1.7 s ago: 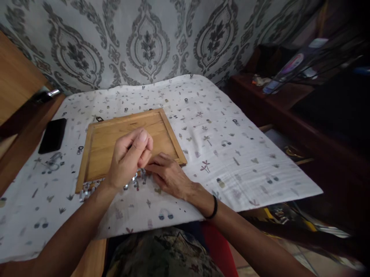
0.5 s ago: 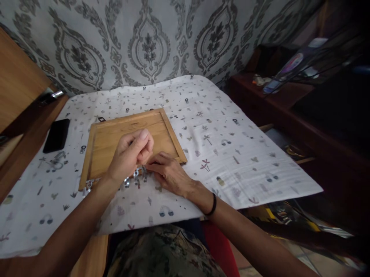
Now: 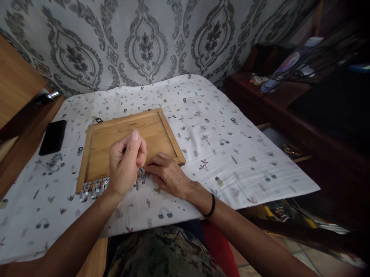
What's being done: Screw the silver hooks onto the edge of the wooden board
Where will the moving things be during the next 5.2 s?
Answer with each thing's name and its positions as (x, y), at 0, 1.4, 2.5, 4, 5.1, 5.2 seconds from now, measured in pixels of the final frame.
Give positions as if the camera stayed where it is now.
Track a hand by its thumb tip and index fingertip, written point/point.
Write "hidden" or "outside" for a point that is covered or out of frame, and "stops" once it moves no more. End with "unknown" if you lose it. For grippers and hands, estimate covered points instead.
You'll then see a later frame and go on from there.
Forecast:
yellow and black screwdriver: (139, 165) (144, 165) (135, 155) (141, 158) (138, 151) (139, 154)
left hand: (142, 126)/(142, 156) (148, 134)/(141, 161) (130, 125)/(132, 144) (140, 133)/(147, 150) (146, 127)/(146, 138) (147, 128)/(148, 139)

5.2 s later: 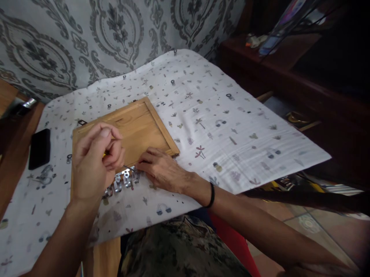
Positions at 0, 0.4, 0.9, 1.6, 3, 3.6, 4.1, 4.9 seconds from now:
yellow and black screwdriver: (112, 158) (114, 166) (97, 163) (109, 165) (123, 172) (126, 173) (124, 170) (111, 170)
left hand: (118, 126)/(120, 140) (115, 138)/(122, 149) (75, 127)/(88, 144) (105, 135)/(111, 148) (117, 129)/(123, 150) (117, 125)/(123, 148) (118, 133)/(120, 155) (84, 144)/(113, 174)
right hand: (145, 171)/(137, 170) (144, 170)/(137, 171) (144, 171)/(137, 170) (144, 171)/(138, 171) (136, 161)/(136, 166) (137, 167)/(135, 166) stops

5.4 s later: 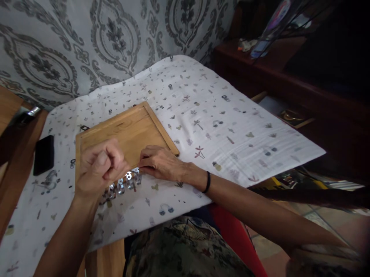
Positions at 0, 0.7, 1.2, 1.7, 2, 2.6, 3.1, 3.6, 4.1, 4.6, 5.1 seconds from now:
yellow and black screwdriver: (119, 170) (66, 182) (91, 169) (102, 163) (105, 164) (106, 162) (117, 162) (111, 179) hidden hidden hidden
left hand: (97, 148)/(112, 173) (31, 163)/(61, 183) (84, 143)/(90, 167) (96, 137)/(100, 160) (96, 137)/(101, 160) (93, 134)/(100, 158) (112, 132)/(117, 149) (112, 138)/(120, 147) (99, 135)/(117, 153) (85, 137)/(113, 167) (97, 144)/(107, 178)
right hand: (138, 170)/(139, 171) (141, 180)/(140, 180) (141, 167)/(142, 171) (139, 167)/(145, 172) (140, 167)/(145, 171) (139, 168)/(146, 172) (141, 168)/(146, 171) (122, 172)/(128, 178) (123, 175)/(129, 179) (103, 129)/(110, 160) (106, 132)/(105, 156)

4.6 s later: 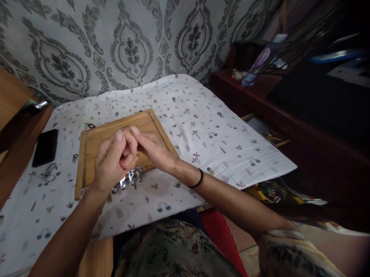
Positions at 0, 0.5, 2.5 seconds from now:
left hand: (121, 129)/(134, 156) (130, 135)/(126, 166) (132, 141)/(121, 173)
right hand: (125, 126)/(125, 153) (123, 129)/(118, 151) (145, 161)/(146, 165)

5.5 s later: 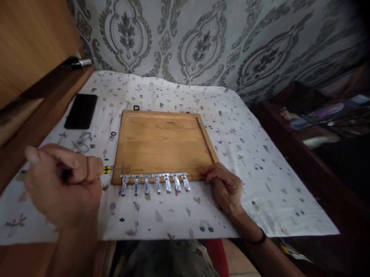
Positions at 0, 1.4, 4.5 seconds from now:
right hand: (213, 174)/(206, 185) (215, 178)/(208, 187) (199, 191)/(190, 190)

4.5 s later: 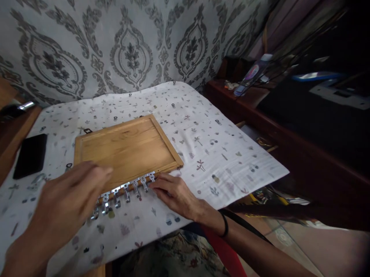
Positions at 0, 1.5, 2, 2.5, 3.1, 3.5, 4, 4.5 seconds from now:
left hand: (103, 181)/(117, 176) (129, 181)/(148, 175) stops
right hand: (154, 188)/(148, 191) (154, 185)/(147, 190) (155, 186)/(147, 189) (154, 185)/(148, 189) (163, 177)/(153, 174) (163, 181)/(152, 174) stops

